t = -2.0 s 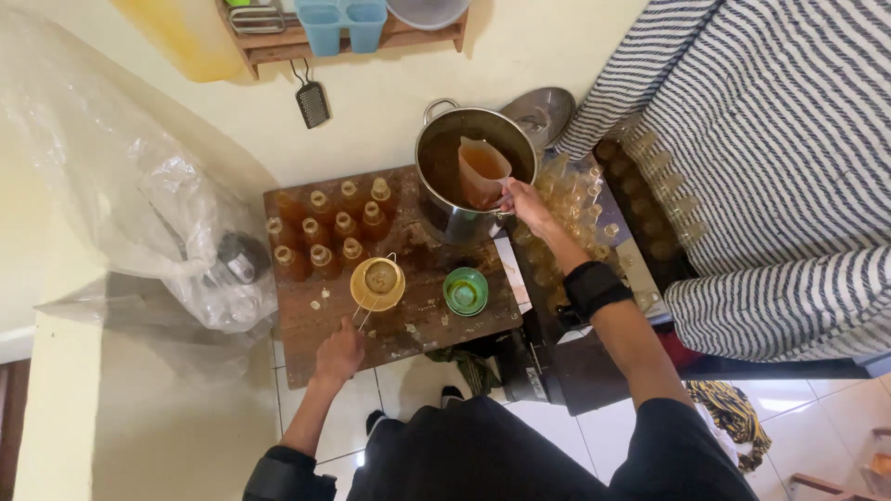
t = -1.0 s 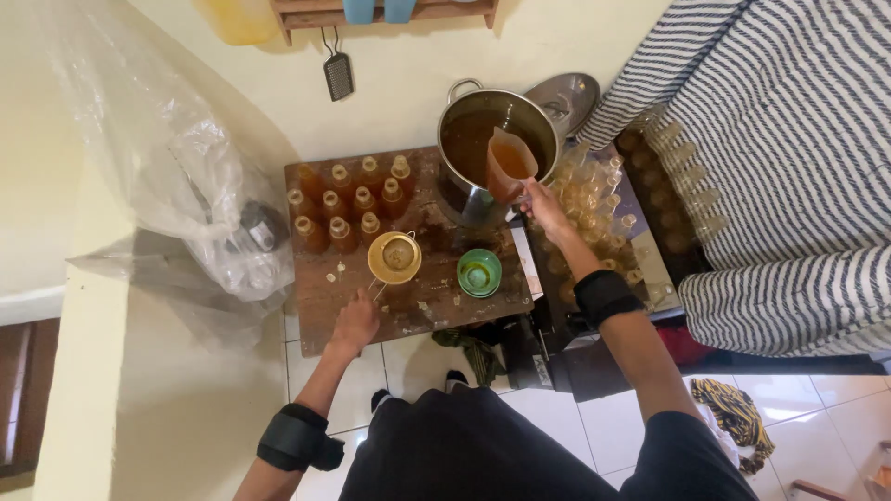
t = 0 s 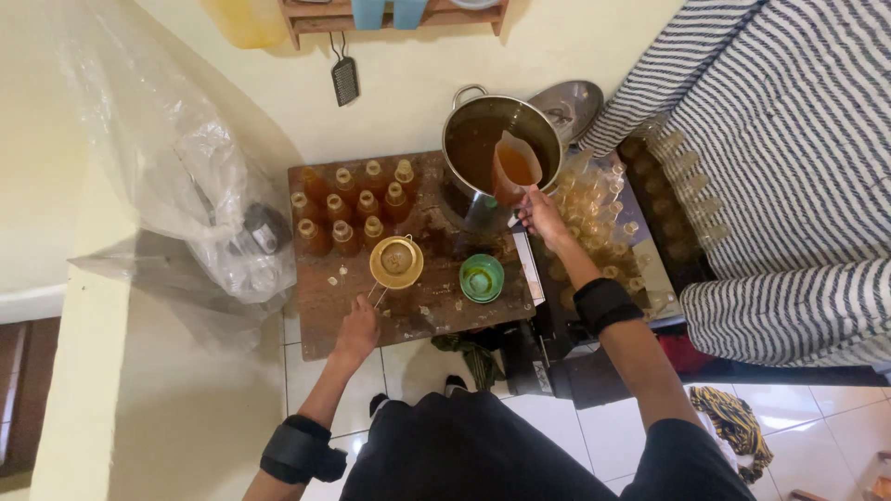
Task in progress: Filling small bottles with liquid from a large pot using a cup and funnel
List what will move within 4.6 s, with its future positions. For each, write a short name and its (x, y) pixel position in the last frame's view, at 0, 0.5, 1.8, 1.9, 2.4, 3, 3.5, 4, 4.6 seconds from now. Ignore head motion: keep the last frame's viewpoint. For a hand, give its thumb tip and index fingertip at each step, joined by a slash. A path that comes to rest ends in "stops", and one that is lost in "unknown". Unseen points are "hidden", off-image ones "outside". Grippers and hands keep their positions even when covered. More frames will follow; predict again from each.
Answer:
translucent plastic measuring cup: (517, 168) (517, 171) (453, 230) (451, 235) (451, 244) stops
right hand: (533, 186)/(525, 205) (536, 189)/(528, 207) (487, 230)/(493, 249) (486, 234)/(484, 250) (481, 244)/(483, 255) stops

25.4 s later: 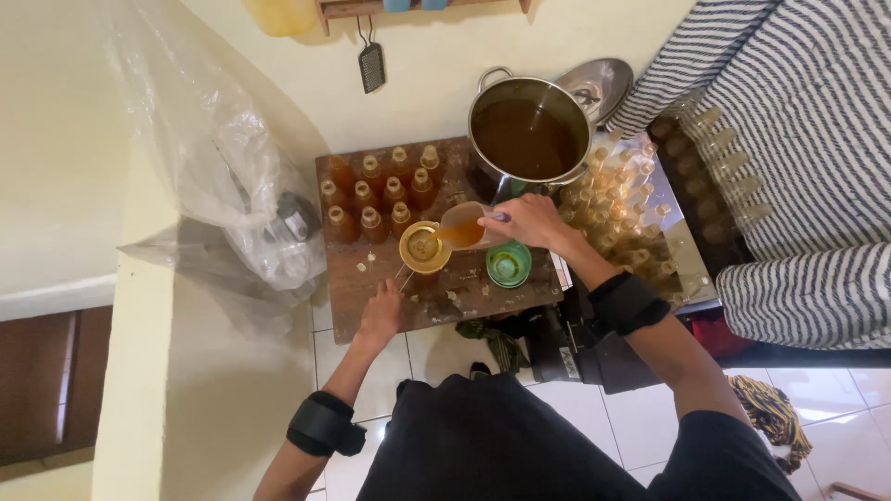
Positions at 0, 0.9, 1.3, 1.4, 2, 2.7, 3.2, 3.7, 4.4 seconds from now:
translucent plastic measuring cup: (465, 225) (462, 226) (461, 226) (461, 226) (462, 228) (459, 229) (458, 228) (470, 226) (521, 225)
right hand: (483, 222)/(504, 225) (478, 225)/(501, 225) (478, 226)/(500, 226) (478, 225)/(499, 226) (480, 226)/(501, 227) (478, 229)/(499, 230) (476, 228)/(498, 229) (499, 220)/(509, 235) (554, 241)/(548, 254)

